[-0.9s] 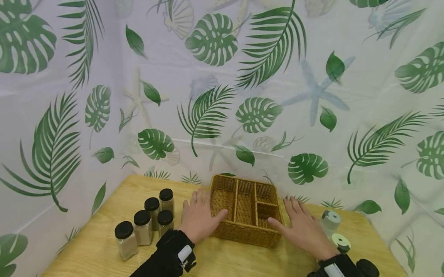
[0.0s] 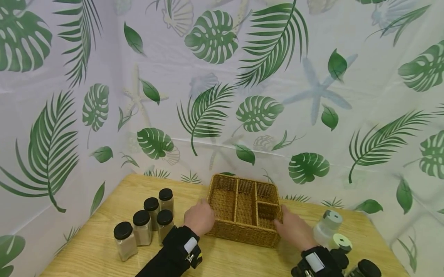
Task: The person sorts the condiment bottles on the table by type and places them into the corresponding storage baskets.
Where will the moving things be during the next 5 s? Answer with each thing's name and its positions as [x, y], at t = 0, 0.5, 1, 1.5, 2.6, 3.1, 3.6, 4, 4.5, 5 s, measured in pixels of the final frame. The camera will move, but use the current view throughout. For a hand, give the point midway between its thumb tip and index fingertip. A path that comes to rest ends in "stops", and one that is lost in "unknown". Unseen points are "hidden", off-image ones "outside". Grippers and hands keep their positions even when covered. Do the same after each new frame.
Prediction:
woven divided basket: [245, 209] [244, 211] [246, 219] [245, 229] [243, 247] stops
left hand: [216, 203] [215, 205] [216, 216] [214, 227] [208, 249] [206, 251] [210, 236] [212, 230] stops
right hand: [281, 207] [282, 208] [286, 217] [287, 226] [288, 250] [286, 251] [289, 252] [288, 252] [303, 236] [325, 239]

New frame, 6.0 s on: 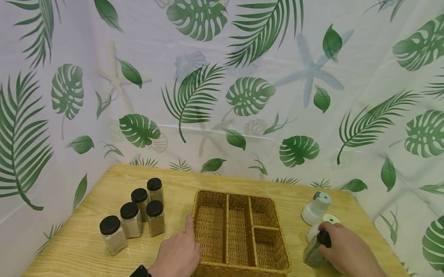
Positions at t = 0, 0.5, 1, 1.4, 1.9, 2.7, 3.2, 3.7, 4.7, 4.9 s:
black-lidded jar of green herbs: [317, 249] [310, 232] [301, 212] [285, 200] [268, 205] [260, 208] stops
right hand: [317, 230] [311, 214] [302, 197] [288, 186] [271, 190] [261, 193] [264, 192] [292, 195] [338, 235] [340, 238]

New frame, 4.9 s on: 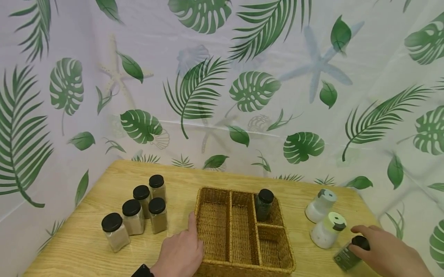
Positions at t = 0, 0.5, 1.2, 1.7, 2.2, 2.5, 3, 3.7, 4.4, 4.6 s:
black-lidded labeled jar of green herbs: [351, 253] [351, 254] [353, 252] [347, 240] [322, 223] [308, 214] [285, 207] [270, 209] [264, 213] [264, 213]
right hand: [345, 236] [348, 238] [350, 237] [343, 221] [322, 207] [309, 200] [288, 193] [273, 199] [267, 207] [267, 206]

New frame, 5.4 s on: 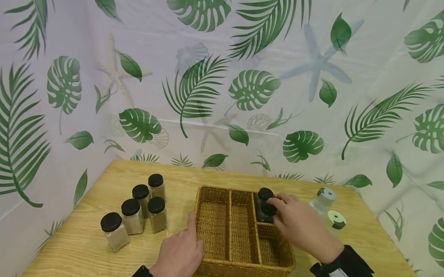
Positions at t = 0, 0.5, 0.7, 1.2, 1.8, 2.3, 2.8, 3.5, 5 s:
shaker with light green lid: [334, 222] [334, 222] [334, 222] [334, 222] [334, 222] [328, 228] [326, 228] [331, 223] [276, 223]
right hand: [273, 204] [289, 203] [296, 203] [315, 205] [331, 214] [331, 215] [327, 211] [330, 208] [274, 205]

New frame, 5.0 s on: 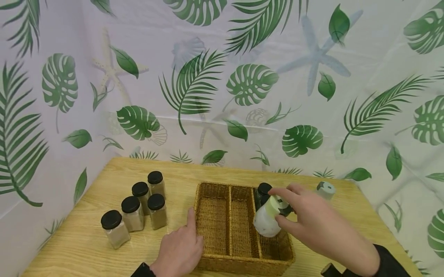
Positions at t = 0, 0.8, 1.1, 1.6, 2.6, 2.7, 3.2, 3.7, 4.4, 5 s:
shaker with light green lid: [271, 216] [248, 215] [245, 212] [245, 204] [224, 192] [222, 191] [215, 194] [214, 200] stops
right hand: [273, 200] [251, 200] [249, 195] [248, 190] [229, 177] [226, 177] [219, 180] [218, 185] [248, 169] [304, 171]

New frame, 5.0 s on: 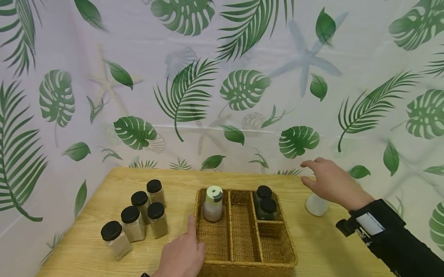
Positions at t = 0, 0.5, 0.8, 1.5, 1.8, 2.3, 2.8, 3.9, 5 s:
white shaker with blue-gray lid: [316, 205] [316, 205] [319, 199] [319, 200] [319, 201] [317, 194] [311, 187] [253, 199] [210, 223]
right hand: [301, 171] [318, 181] [319, 183] [318, 185] [317, 185] [313, 178] [307, 170] [254, 177] [214, 204]

